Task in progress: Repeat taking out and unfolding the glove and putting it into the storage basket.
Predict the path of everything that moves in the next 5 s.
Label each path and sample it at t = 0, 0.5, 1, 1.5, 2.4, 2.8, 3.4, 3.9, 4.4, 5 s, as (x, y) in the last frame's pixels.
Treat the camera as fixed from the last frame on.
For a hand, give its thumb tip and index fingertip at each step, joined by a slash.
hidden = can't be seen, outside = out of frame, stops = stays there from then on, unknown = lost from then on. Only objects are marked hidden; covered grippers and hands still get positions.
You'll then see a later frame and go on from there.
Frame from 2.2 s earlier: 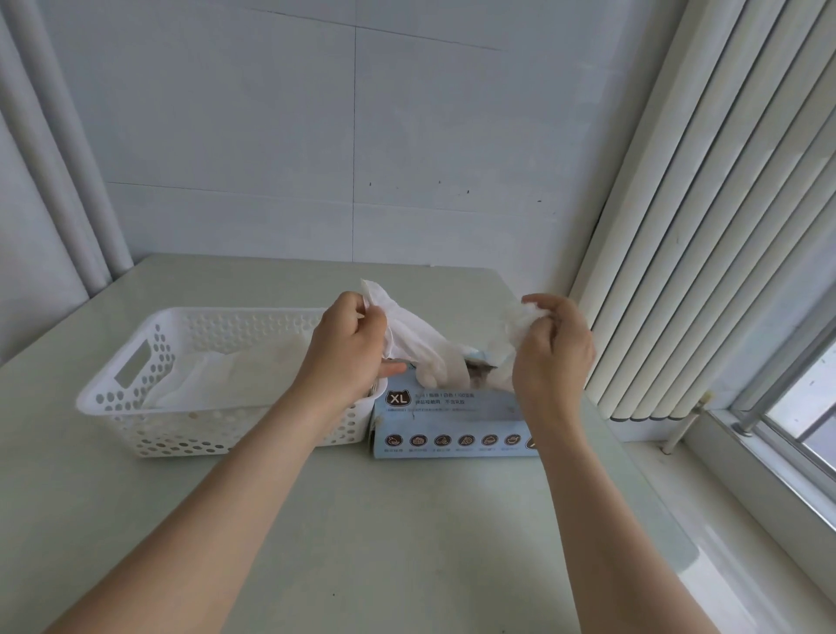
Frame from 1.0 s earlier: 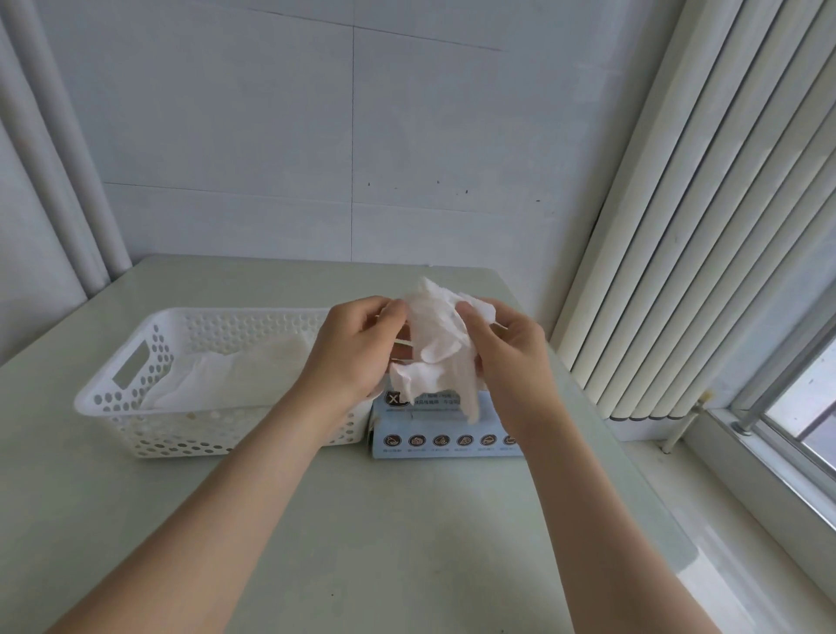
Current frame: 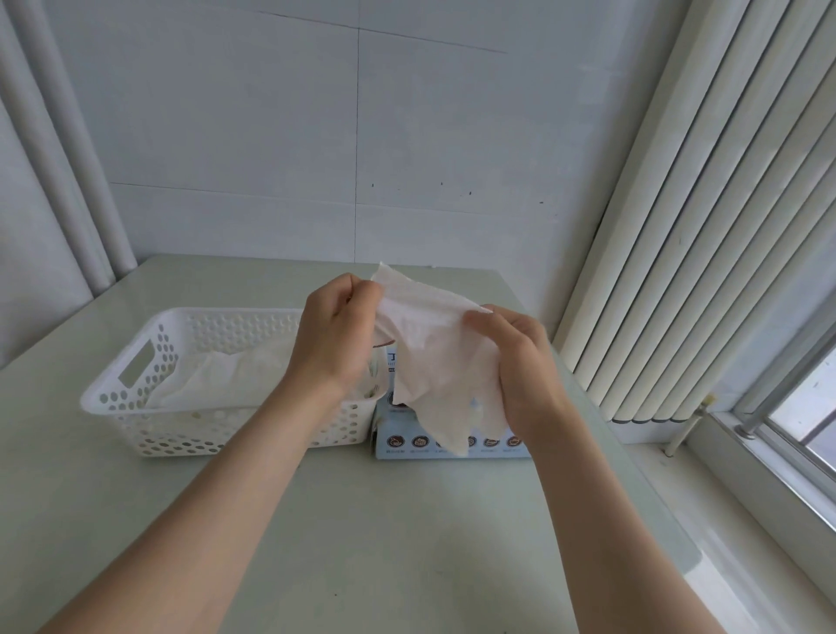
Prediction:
white disposable glove: (441, 356) (427, 356) (371, 342) (276, 355) (288, 374) (254, 375) stops
white disposable glove: hidden hidden hidden (454, 365) (454, 365) (454, 365) (447, 431) (458, 368) (435, 344) (432, 326)
left hand: (377, 288)/(359, 319) (379, 255)/(382, 291) (325, 252)/(318, 281) (224, 301)/(205, 315) (287, 389)/(291, 363) (367, 336)/(382, 333) (461, 449)/(440, 400) (474, 375)/(457, 362) (405, 312)/(419, 316) (398, 284)/(413, 289)
right hand: (468, 318)/(464, 346) (455, 310)/(441, 325) (443, 317)/(449, 316) (339, 318)/(345, 327) (320, 372)/(303, 349) (432, 317)/(395, 317) (469, 372)/(438, 350) (472, 329)/(475, 347) (433, 382)/(435, 321) (434, 370)/(458, 380)

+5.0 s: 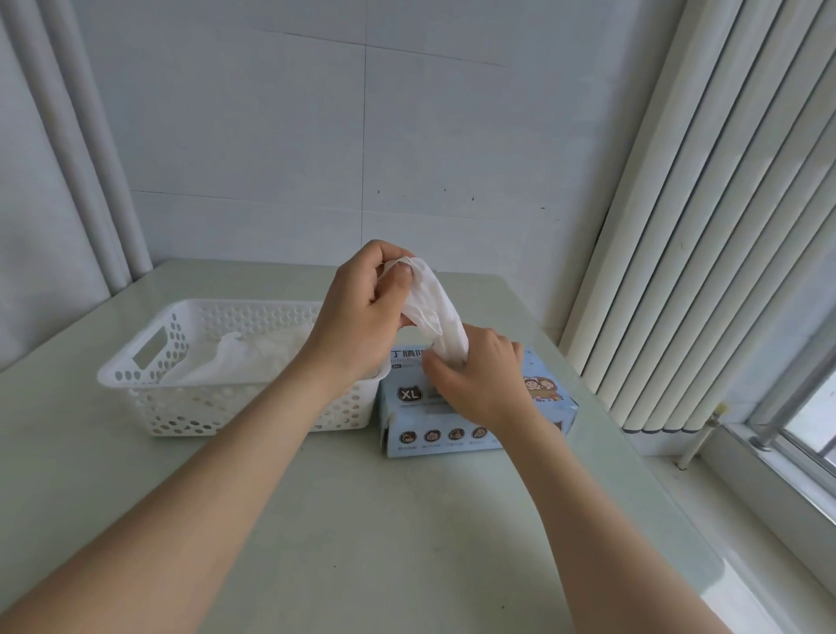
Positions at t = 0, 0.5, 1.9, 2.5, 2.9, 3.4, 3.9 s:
white disposable glove: (431, 307) (452, 316) (424, 327) (403, 320) (313, 321) (263, 351) (269, 356)
left hand: (398, 267)/(413, 272) (426, 286)/(422, 301) (419, 275)/(388, 255) (367, 236)/(361, 250) (270, 251)/(250, 273) (218, 307)/(189, 310) (270, 360)/(265, 336)
right hand: (434, 356)/(457, 365) (431, 344)/(455, 369) (459, 286)/(423, 319) (457, 284)/(447, 307) (369, 290)/(372, 301) (350, 323)/(342, 310) (321, 362)/(328, 349)

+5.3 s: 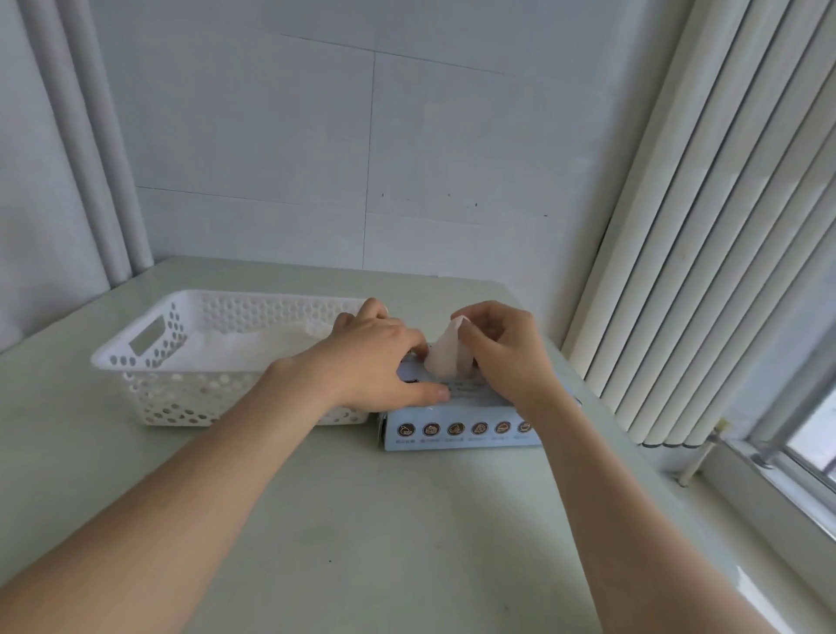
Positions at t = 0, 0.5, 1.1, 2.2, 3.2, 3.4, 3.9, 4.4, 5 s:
white disposable glove: (448, 353) (455, 346) (457, 341) (400, 323) (412, 340) (412, 320) (343, 308) (284, 329) (288, 346)
left hand: (451, 392)/(425, 360) (459, 381)/(415, 377) (471, 331)/(449, 274) (399, 269)/(384, 277) (383, 251)/(377, 295) (371, 240)/(349, 276) (308, 221)/(260, 255) (231, 276)/(199, 300) (204, 307)/(216, 287)
right hand: (463, 321)/(453, 322) (472, 308)/(466, 322) (473, 274)/(475, 329) (450, 299)/(442, 303) (418, 332)/(424, 335) (436, 295)/(420, 312) (391, 276)/(389, 278) (305, 291)/(314, 292) (335, 292)/(312, 296)

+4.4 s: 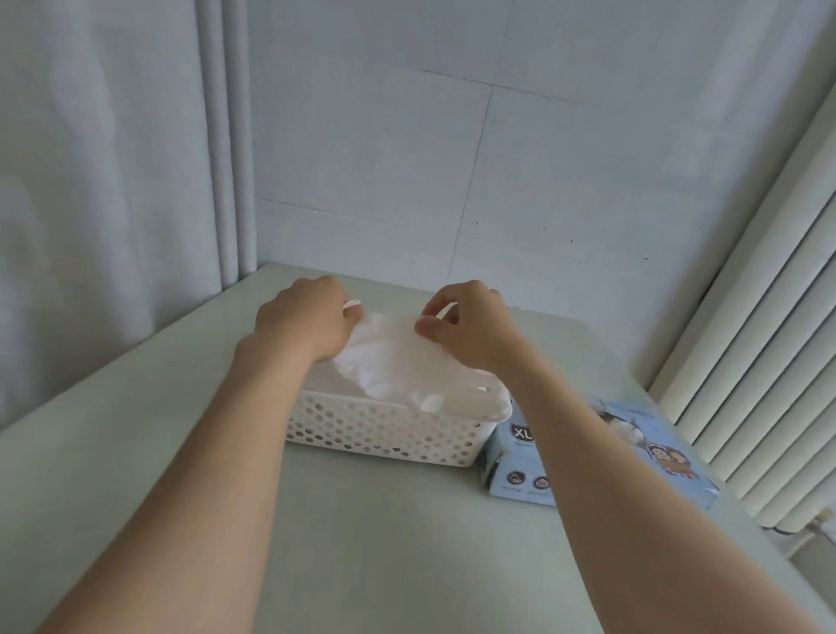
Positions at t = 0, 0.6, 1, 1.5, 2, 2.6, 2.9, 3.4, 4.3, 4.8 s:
white disposable glove: (398, 359) (396, 375) (405, 383) (463, 415) stops
white disposable glove: (579, 421) (579, 421) (579, 421) (579, 421) (572, 412) (625, 401) (650, 396) (674, 396) (577, 371) (584, 384)
left hand: (353, 301)/(326, 322) (323, 327)/(334, 308) (395, 405)/(397, 374) (489, 353)/(508, 362) (559, 438)/(536, 414) (550, 403)/(520, 419) (567, 410)/(585, 367) (550, 424)/(534, 435) (536, 338)/(552, 329) (567, 337)/(568, 346)
right hand: (420, 323)/(430, 325) (448, 327)/(424, 327) (407, 402)/(408, 381) (552, 349)/(519, 358) (555, 393)/(549, 397) (654, 337)/(635, 351) (682, 332)/(669, 345) (699, 313)/(685, 371) (575, 363)/(577, 375) (547, 381)/(583, 350)

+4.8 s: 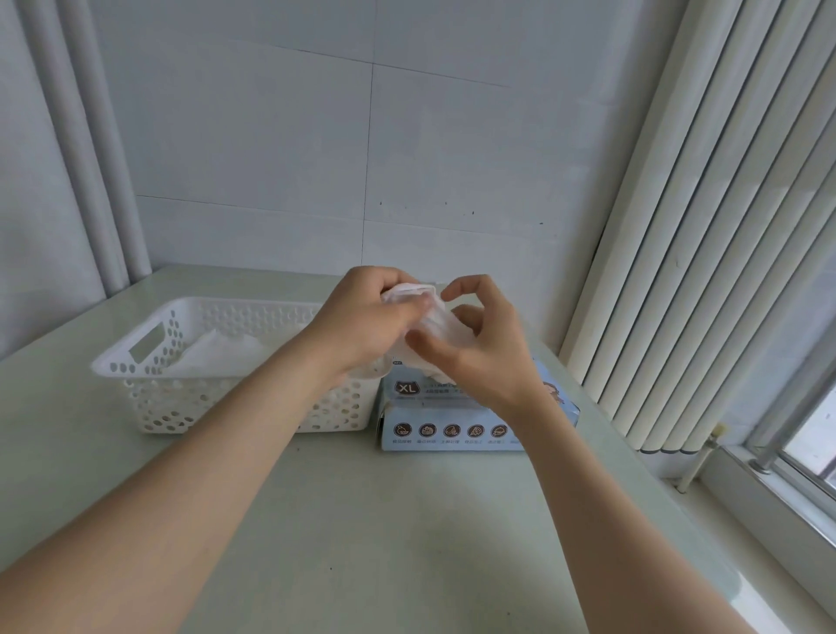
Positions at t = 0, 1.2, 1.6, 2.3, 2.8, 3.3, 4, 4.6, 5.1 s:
white disposable glove: (431, 327) (434, 332) (449, 310) (429, 313) (391, 296) (277, 323) (258, 351) stops
left hand: (429, 290)/(432, 299) (420, 276)/(390, 275) (394, 264)/(399, 267) (357, 229)/(361, 233) (346, 222)/(352, 232) (217, 282)/(241, 276) (186, 324)/(228, 329) (297, 325)/(304, 332) (416, 346)/(430, 345)
right hand: (413, 334)/(445, 301) (452, 305)/(437, 322) (481, 294)/(477, 319) (473, 282)/(470, 282) (455, 265)/(455, 258) (330, 280)/(345, 276) (301, 313)/(292, 301) (299, 350)/(308, 331) (484, 334)/(450, 337)

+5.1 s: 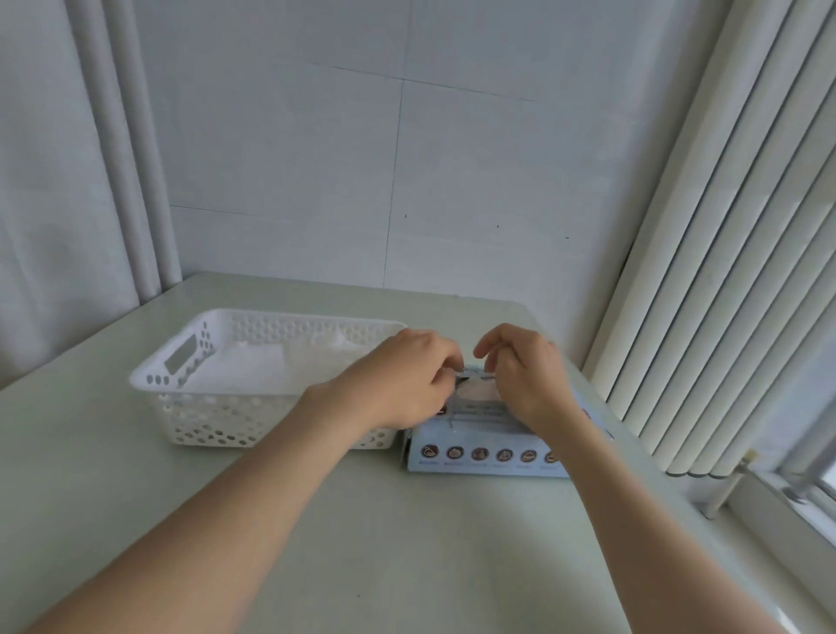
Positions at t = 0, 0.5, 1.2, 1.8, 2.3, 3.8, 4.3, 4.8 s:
white disposable glove: (478, 390) (467, 396) (490, 369) (472, 369) (469, 355) (484, 330) (460, 318) (464, 348)
left hand: (446, 366)/(459, 365) (487, 453)/(460, 398) (465, 371)/(457, 371) (468, 340)/(465, 359) (452, 311)/(460, 331) (510, 368)/(499, 355) (444, 276)/(450, 285) (442, 308)/(443, 305)
right hand: (515, 356)/(480, 358) (472, 378)/(473, 390) (511, 321)/(497, 337) (476, 359)/(480, 330) (497, 394)/(490, 368) (491, 324)/(484, 328) (472, 388)/(471, 363) (494, 332)/(494, 332)

